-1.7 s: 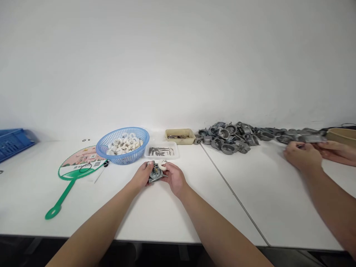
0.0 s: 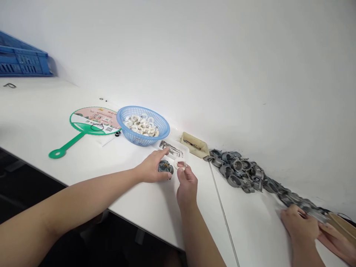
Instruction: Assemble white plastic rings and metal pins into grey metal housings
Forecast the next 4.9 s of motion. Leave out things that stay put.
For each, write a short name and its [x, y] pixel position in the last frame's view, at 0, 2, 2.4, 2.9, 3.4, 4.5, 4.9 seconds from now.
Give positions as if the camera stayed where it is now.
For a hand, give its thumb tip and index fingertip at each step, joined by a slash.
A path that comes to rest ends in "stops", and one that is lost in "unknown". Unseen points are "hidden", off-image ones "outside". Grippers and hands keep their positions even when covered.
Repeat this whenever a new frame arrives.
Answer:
white plastic ring with metal tab: [180, 166] [162, 164] [164, 165] stops
left hand: [170, 175]/[169, 148] [163, 168]/[163, 156] [165, 170]/[167, 157] [164, 171]/[171, 163] [164, 171]/[170, 161] [163, 171]/[170, 160] [163, 170]/[170, 158]
right hand: [174, 170]/[172, 163] [218, 244]/[206, 242] [171, 169]/[171, 159] [169, 170]/[169, 163] [170, 171]/[170, 164] [190, 160]/[190, 158] [177, 147]/[176, 143]

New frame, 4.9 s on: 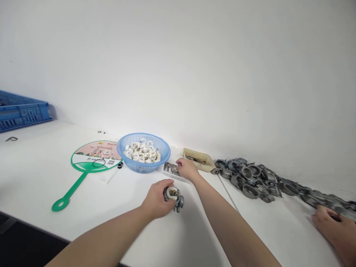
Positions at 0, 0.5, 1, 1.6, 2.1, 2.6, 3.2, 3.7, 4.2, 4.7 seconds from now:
thin metal pin: hidden hidden hidden [185, 176] [181, 199] [180, 198] [180, 197] [180, 196] [179, 195] [177, 196]
right hand: [179, 167]/[176, 164] [173, 169]/[170, 167] [175, 165]/[172, 163] [186, 178]/[186, 176] [180, 203]/[181, 202] [179, 202]/[181, 202] [180, 202]/[181, 200] [180, 200]/[181, 197] [180, 200]/[181, 194] [178, 199]/[180, 199]

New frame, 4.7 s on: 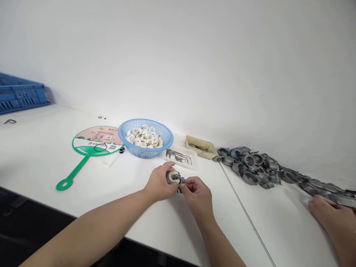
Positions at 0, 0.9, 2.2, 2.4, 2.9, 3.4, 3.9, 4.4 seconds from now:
left hand: [175, 183]/[175, 164] [174, 182]/[175, 164] [176, 183]/[175, 169] stops
right hand: [182, 183]/[184, 184] [180, 184]/[183, 180] [181, 182]/[181, 176] [181, 183]/[180, 172] [181, 182]/[181, 176] [179, 187]/[181, 177] [179, 187]/[181, 179] [175, 197]/[178, 173]

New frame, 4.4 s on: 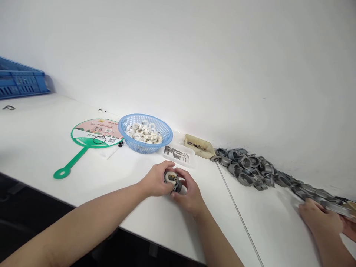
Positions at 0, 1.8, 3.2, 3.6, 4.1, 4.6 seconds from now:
grey metal housing: [173, 181] hidden [294, 221] [294, 221] hidden hidden
white plastic ring with metal tab: [171, 178] hidden [294, 216] hidden hidden hidden
left hand: [170, 185]/[176, 166] [168, 165]/[164, 161] [169, 167]/[168, 164] stops

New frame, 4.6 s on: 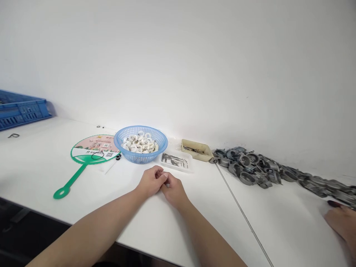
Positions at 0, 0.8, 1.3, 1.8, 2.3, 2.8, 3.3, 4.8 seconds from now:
left hand: [165, 175]/[164, 171] [145, 143]/[145, 143] [140, 159]/[140, 159] unknown
right hand: [159, 183]/[156, 175] [162, 185]/[159, 179] [183, 182]/[180, 178] [232, 205]/[226, 204] [330, 199]/[314, 191] [175, 176]/[173, 174] [164, 173]/[164, 173] [165, 173]/[164, 172]

